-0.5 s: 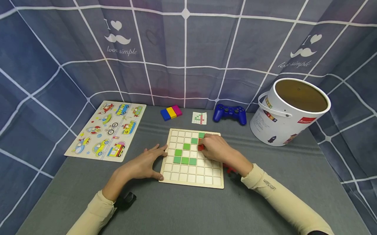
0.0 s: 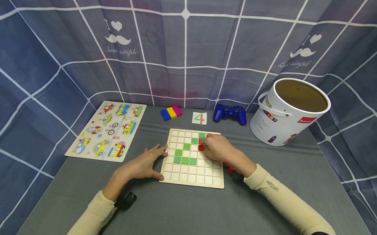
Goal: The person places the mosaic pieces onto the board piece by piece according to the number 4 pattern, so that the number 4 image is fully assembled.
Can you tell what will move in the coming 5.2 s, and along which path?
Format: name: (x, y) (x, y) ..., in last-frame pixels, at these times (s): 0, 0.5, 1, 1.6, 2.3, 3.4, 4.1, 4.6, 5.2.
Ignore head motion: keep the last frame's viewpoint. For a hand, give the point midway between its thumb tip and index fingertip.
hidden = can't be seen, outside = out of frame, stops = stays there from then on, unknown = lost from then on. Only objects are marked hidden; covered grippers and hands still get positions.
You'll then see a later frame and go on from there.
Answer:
red square mosaic tile: hidden hidden (233, 151) (220, 147) (201, 153) stops
red square mosaic tile: (226, 165) (226, 165) (226, 165) (226, 165) (226, 165) (226, 165) (226, 165) (225, 157) (205, 160)
right hand: (203, 150) (223, 150) (231, 153) (217, 149) (200, 156) (202, 155) (225, 162) (224, 161) (205, 163)

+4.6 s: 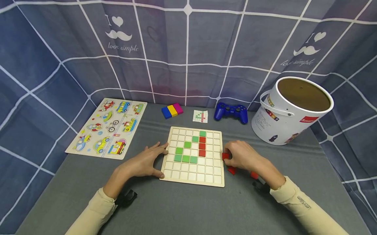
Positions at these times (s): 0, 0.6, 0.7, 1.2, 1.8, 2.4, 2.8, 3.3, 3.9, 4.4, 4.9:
red square mosaic tile: (226, 156) (206, 159) (205, 159) stops
red square mosaic tile: (254, 175) (254, 175) (254, 175) (254, 175) (254, 175) (254, 174) (255, 174) (255, 174) (237, 166) (214, 166) (204, 165)
right hand: (225, 160) (206, 162) (204, 161) (203, 163) (201, 164) (209, 161) (239, 162) (257, 178) (236, 170) (213, 169) (203, 168)

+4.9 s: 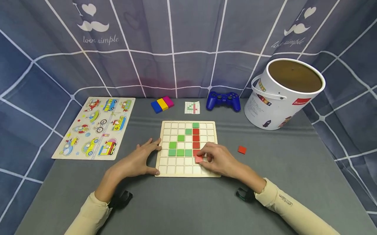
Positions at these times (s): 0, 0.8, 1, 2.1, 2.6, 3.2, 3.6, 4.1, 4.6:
red square mosaic tile: (242, 149) (242, 149) (242, 149) (241, 149) (218, 154) (198, 169) stops
right hand: (198, 162) (196, 163) (202, 161) (240, 151) (217, 156) (196, 171) (196, 172) (195, 173) (226, 163)

